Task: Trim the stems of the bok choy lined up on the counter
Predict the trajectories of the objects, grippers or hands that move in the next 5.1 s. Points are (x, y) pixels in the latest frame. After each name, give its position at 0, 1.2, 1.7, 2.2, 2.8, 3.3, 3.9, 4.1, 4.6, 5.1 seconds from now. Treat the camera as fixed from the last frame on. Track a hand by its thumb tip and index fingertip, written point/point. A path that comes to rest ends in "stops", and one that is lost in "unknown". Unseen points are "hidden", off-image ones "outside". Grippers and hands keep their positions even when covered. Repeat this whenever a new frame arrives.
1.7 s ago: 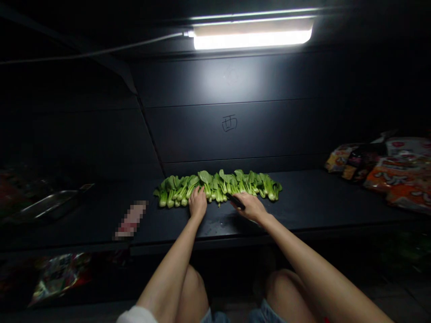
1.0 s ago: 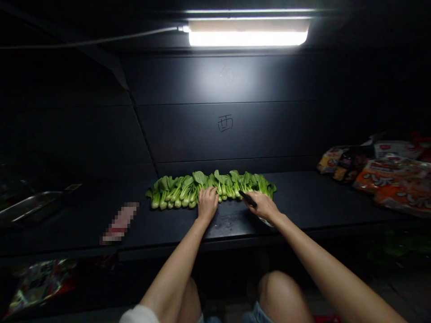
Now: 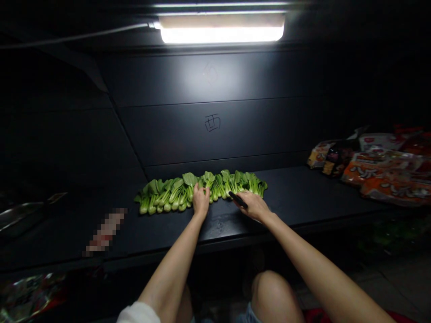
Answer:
clear spray bottle with black nozzle: (246, 206) (250, 205) (254, 206) (254, 206) (253, 205) (253, 206) (255, 206) (256, 206) (250, 209) (238, 207)
bok choy with pale leaves: (208, 182) (217, 182) (219, 181) (217, 182) (214, 181) stops
left hand: (207, 187)/(208, 190) (213, 192)/(213, 188) (231, 196)/(229, 190) (216, 191)/(215, 197) (223, 189)/(220, 190) (219, 194)/(220, 193) (204, 200)/(203, 191) (205, 201)/(203, 191) (192, 201)/(190, 192) (191, 205)/(187, 195)
right hand: (237, 202)/(236, 198) (237, 200)/(236, 196) (242, 198)/(241, 195) (241, 200)/(239, 196) (240, 200)/(239, 195) (241, 200)/(241, 196) (242, 199)/(242, 196) (243, 199)/(242, 195) (239, 205)/(238, 201) (226, 201)/(224, 197)

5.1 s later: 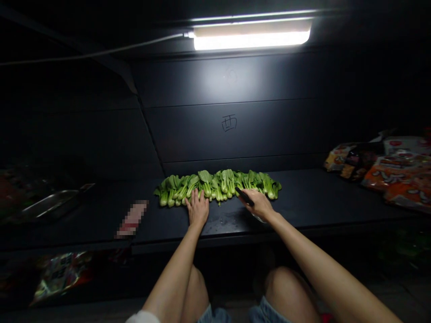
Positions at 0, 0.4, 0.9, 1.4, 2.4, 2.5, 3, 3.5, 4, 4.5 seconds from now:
clear spray bottle with black nozzle: (253, 205) (251, 206) (250, 206) (244, 207) (256, 204) (256, 204) (254, 204) (265, 203) (241, 205) (224, 206)
right hand: (241, 198)/(239, 194) (239, 200)/(237, 196) (237, 200)/(237, 197) (234, 204)/(233, 199) (245, 199)/(243, 195) (245, 199)/(243, 195) (244, 199)/(244, 196) (253, 197)/(252, 193) (230, 200)/(230, 196) (214, 202)/(216, 199)

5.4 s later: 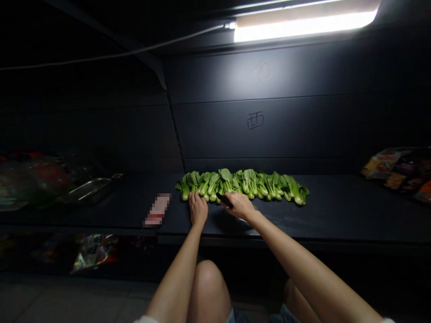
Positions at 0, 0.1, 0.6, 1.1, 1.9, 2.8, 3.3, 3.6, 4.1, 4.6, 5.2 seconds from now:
clear spray bottle with black nozzle: (234, 207) (233, 207) (230, 207) (242, 205) (262, 205) (302, 206) stops
left hand: (202, 198)/(198, 190) (201, 198)/(198, 190) (201, 198)/(198, 190) (201, 197)/(198, 190) (201, 197)/(198, 190) (223, 194)/(219, 184) (228, 197)/(222, 184) (240, 207)/(231, 185) (244, 206)/(223, 187) (243, 208)/(226, 189) (248, 212)/(242, 194)
right hand: (223, 202)/(225, 200) (221, 202)/(223, 199) (219, 202)/(221, 198) (230, 201)/(230, 195) (251, 198)/(249, 194) (289, 193)/(308, 180) (317, 202)/(337, 187) (262, 214)/(265, 187) (256, 209)/(268, 186) (255, 209)/(267, 189) (264, 205)/(264, 194)

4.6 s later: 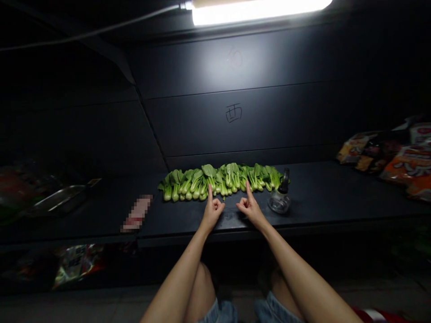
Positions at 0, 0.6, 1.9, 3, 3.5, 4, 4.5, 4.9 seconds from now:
clear spray bottle with black nozzle: (280, 197) (280, 197) (280, 197) (280, 197) (280, 197) (269, 196) (261, 192) (257, 192)
left hand: (225, 202)/(208, 186) (230, 207)/(224, 189) (192, 196)/(193, 193) (191, 178)/(196, 200) (198, 190)/(206, 210) (205, 191)/(211, 213) (215, 196)/(216, 211) (179, 192)/(181, 194)
right hand: (236, 203)/(248, 182) (244, 198)/(245, 187) (282, 194)/(304, 185) (240, 169)/(239, 191) (276, 192)/(286, 189) (260, 184)/(262, 181) (253, 181)/(251, 175) (245, 185)/(246, 177)

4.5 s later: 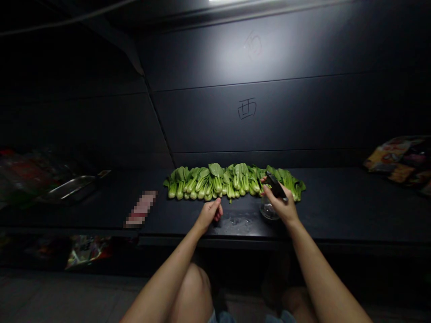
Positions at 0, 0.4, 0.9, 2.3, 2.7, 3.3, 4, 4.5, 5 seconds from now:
clear spray bottle with black nozzle: (272, 198) (267, 198) (261, 202) (256, 207) (254, 207) (243, 208) (233, 206) (228, 207) (217, 207)
bok choy with dark leaves: (171, 187) (171, 187) (171, 187) (171, 187) (171, 187) (173, 171) (169, 185) stops
left hand: (221, 198)/(221, 214) (183, 190)/(186, 192) (188, 181)/(180, 180) (205, 182)/(207, 175) (191, 187)/(189, 180) (179, 181)/(171, 173) (180, 195)/(180, 189) (179, 194)/(181, 189) (182, 194)/(184, 190)
right hand: (264, 185)/(263, 178) (255, 189)/(257, 181) (256, 200)/(246, 185) (251, 207)/(243, 194) (249, 206)/(241, 194) (231, 203)/(229, 196) (222, 201)/(219, 195) (215, 203)/(214, 197) (205, 204)/(209, 202)

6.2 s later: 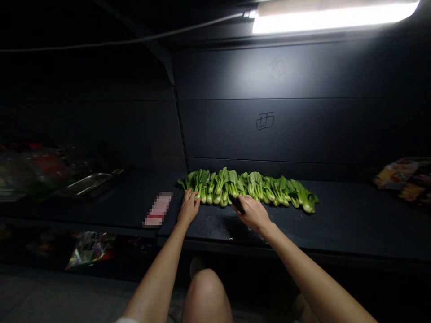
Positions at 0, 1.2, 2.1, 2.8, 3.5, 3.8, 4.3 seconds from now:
clear spray bottle with black nozzle: (245, 212) (278, 214) (297, 215) (309, 220) (320, 224) (325, 223) (336, 223)
left hand: (198, 198)/(199, 193) (238, 195)/(236, 186) (250, 198)/(252, 188) (260, 202)/(256, 189) (263, 198)/(262, 196) (265, 201)/(261, 196) (264, 202)/(261, 195)
right hand: (237, 206)/(238, 203) (270, 209)/(267, 202) (286, 208)/(283, 202) (298, 214)/(293, 207) (310, 219)/(303, 208) (311, 213)/(309, 209) (319, 208)/(319, 210)

